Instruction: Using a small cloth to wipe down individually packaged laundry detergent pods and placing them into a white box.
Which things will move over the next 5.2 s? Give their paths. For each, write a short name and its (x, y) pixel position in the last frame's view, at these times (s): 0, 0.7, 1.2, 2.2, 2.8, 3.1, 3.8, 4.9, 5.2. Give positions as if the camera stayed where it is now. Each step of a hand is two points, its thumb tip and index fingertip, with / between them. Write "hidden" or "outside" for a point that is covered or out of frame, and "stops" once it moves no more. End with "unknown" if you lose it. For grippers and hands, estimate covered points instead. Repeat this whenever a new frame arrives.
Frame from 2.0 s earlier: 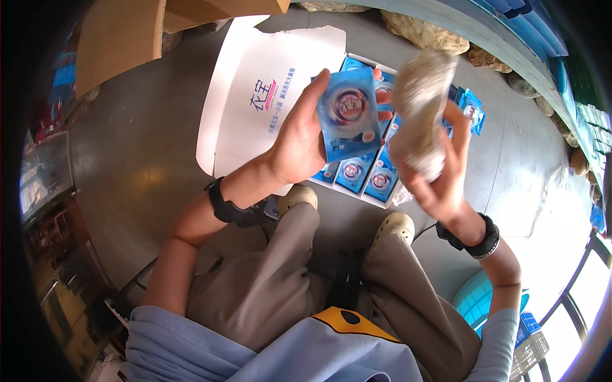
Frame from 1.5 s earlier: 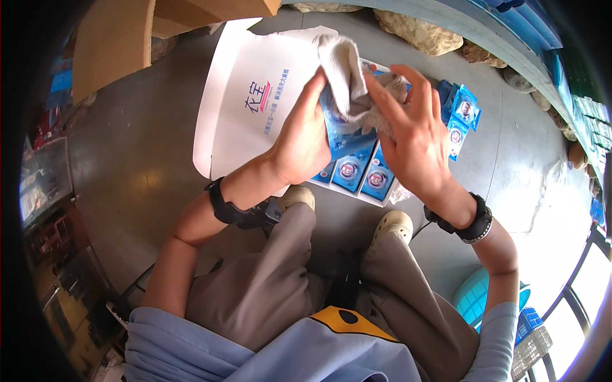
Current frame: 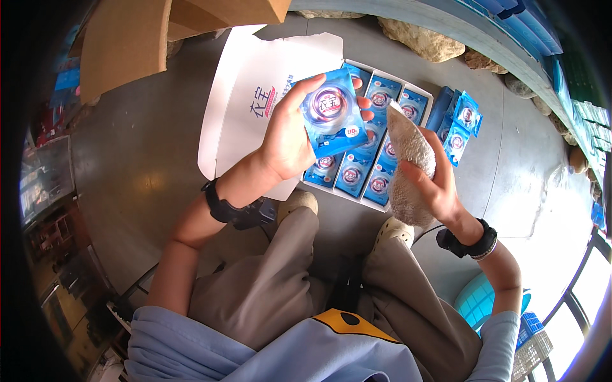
strip of blue detergent packets: (332, 112) (342, 112) (350, 114) (332, 108) (330, 121) stops
light beige cloth: (409, 167) (389, 124) (405, 183) (484, 199) (501, 202) (511, 238) (549, 280) hidden hidden
left hand: (318, 76)/(360, 84) (329, 78)/(366, 84) (356, 107)/(373, 97) (328, 94)/(334, 86) (328, 106)/(335, 101) (326, 111)/(333, 105) (328, 105)/(334, 100) stops
right hand: (406, 165)/(408, 132) (401, 155)/(389, 121) (395, 163)/(384, 140) (492, 174)/(497, 172) (523, 191)/(524, 194) (516, 218)/(521, 214) (547, 260)/(551, 258) (517, 296)/(521, 296) (528, 283)/(532, 282)

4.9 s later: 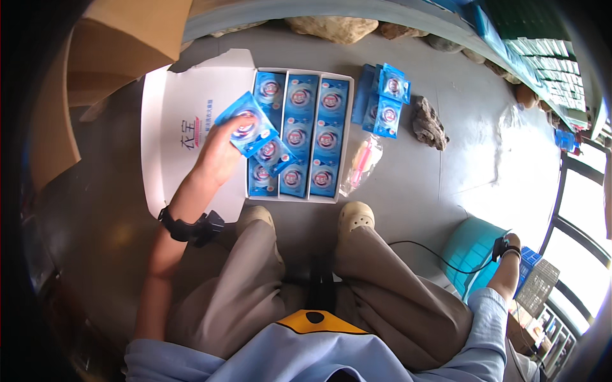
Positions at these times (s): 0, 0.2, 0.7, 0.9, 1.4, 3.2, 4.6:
strip of blue detergent packets: (255, 134) (259, 132) (258, 140) (264, 131) (281, 114) (268, 127) (268, 127)
gray-brown terry cloth: (429, 124) (429, 124) (429, 124) (428, 122) (427, 106) (316, 152) (321, 126)
left hand: (251, 122)/(253, 115) (254, 118)/(255, 111) (249, 116)/(255, 109) (256, 111)/(267, 108) (276, 105)/(293, 88) (282, 114)/(294, 121) (240, 111)/(246, 85)
right hand: (502, 242)/(507, 240) (509, 227)/(514, 225) (460, 142)/(465, 135) (429, 136)/(435, 113) (448, 102)/(447, 95) (386, 157)/(371, 126) (410, 121)/(386, 124)

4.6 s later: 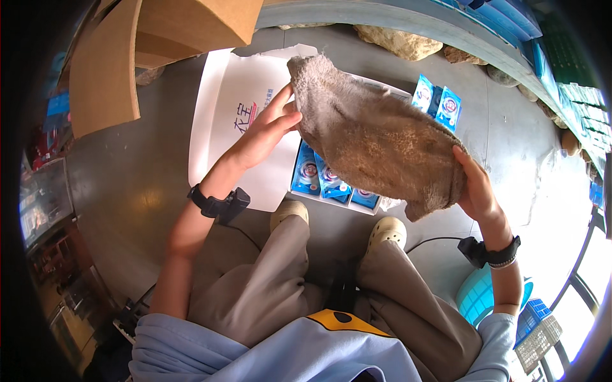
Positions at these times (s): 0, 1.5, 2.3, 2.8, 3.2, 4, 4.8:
strip of blue detergent packets: (330, 178) (330, 178) (330, 178) (330, 178) (330, 178) (339, 137) (372, 136)
gray-brown terry cloth: (379, 138) (360, 136) (350, 146) (393, 163) (417, 160) (402, 170) (415, 161)
left hand: (296, 107)/(305, 82) (262, 99)/(295, 96) (347, 164)/(356, 153) (390, 229)/(399, 186) (304, 118)/(299, 105) (333, 110)/(329, 108) (351, 147)/(363, 109)
right hand: (458, 148)/(435, 146) (466, 140)/(439, 135) (366, 224)/(352, 167) (425, 153)/(387, 137) (439, 163)/(415, 131) (430, 154)/(401, 144) (450, 160)/(420, 142)

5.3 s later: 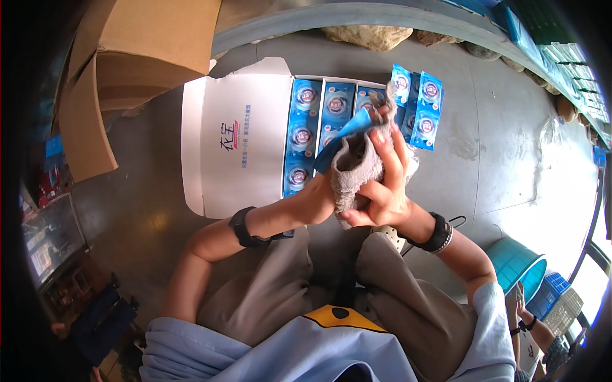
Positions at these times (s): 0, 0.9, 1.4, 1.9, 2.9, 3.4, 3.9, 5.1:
strip of blue detergent packets: (342, 138) (337, 127) (360, 137) (352, 143) (324, 152) (342, 190) (319, 171) (230, 156)
gray-brown terry cloth: (360, 170) (361, 152) (376, 152) (382, 125) (410, 123) (356, 144) (398, 137) (353, 176)
left hand: (351, 167)/(372, 139) (320, 99)/(371, 103) (344, 110)/(370, 107) (323, 99)/(363, 104) (289, 102)/(336, 119) (335, 140)/(328, 183) (326, 152)/(332, 160) (304, 113)/(320, 120)
right hand: (339, 203)/(349, 180) (345, 182)/(361, 140) (383, 125)/(377, 116) (385, 153)/(391, 109) (430, 136)/(422, 105) (357, 160)/(353, 133) (421, 108)/(392, 104) (363, 159)/(334, 131)

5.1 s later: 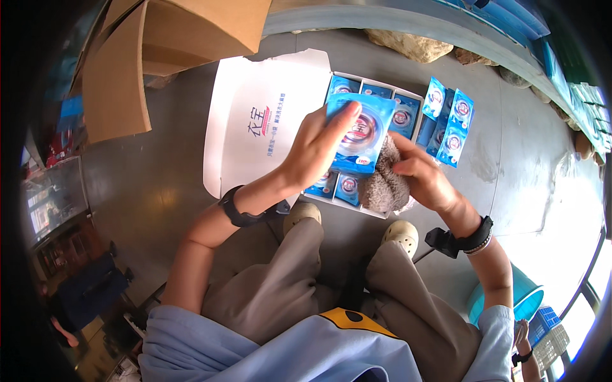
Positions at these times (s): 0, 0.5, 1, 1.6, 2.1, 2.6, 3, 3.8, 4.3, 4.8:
strip of blue detergent packets: (358, 133) (347, 144) (328, 136) (333, 124) (353, 118) (353, 103) (341, 108) (345, 102) (352, 117) (345, 135)
gray-brown terry cloth: (384, 180) (376, 194) (374, 181) (342, 119) (358, 147) (363, 147) (387, 164) (374, 137) (404, 186) (402, 179)
left hand: (353, 109)/(364, 119) (325, 71)/(369, 87) (320, 102)/(353, 102) (324, 91)/(364, 95) (337, 94)/(377, 104) (336, 72)/(380, 84) (318, 59)/(366, 71) (334, 63)/(372, 64) (329, 54)/(380, 69) (332, 79)/(374, 79)
right hand: (398, 164)/(372, 133) (354, 180)/(345, 161) (378, 151)/(363, 149) (348, 151)/(336, 110) (365, 169)/(349, 139) (351, 174)/(340, 144) (401, 159)/(398, 136) (374, 173)/(354, 156) (405, 159)/(392, 139) (416, 142)/(399, 136)

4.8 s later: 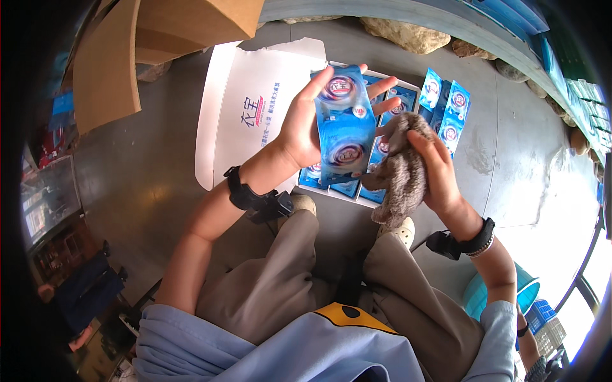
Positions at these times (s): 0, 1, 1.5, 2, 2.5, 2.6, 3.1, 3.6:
strip of blue detergent packets: (344, 124) (336, 99) (343, 112) (330, 124) (336, 118) (336, 119) (331, 125) (351, 136)
gray-brown terry cloth: (402, 169) (334, 159) (405, 169) (383, 180) (402, 144) (416, 135) (353, 177) (394, 147)
left hand: (331, 68)/(374, 68) (317, 56)/(367, 52) (320, 50)/(374, 48) (305, 62)/(347, 64) (324, 81)/(362, 80) (326, 84)/(358, 83) (327, 84)/(364, 87) (348, 104)/(381, 100)
right hand: (416, 132)/(399, 126) (358, 179)/(336, 155) (419, 140)/(396, 136) (376, 151)/(358, 135) (412, 139)/(413, 116) (422, 133)/(426, 105) (360, 207)/(338, 172) (397, 161)/(389, 118)

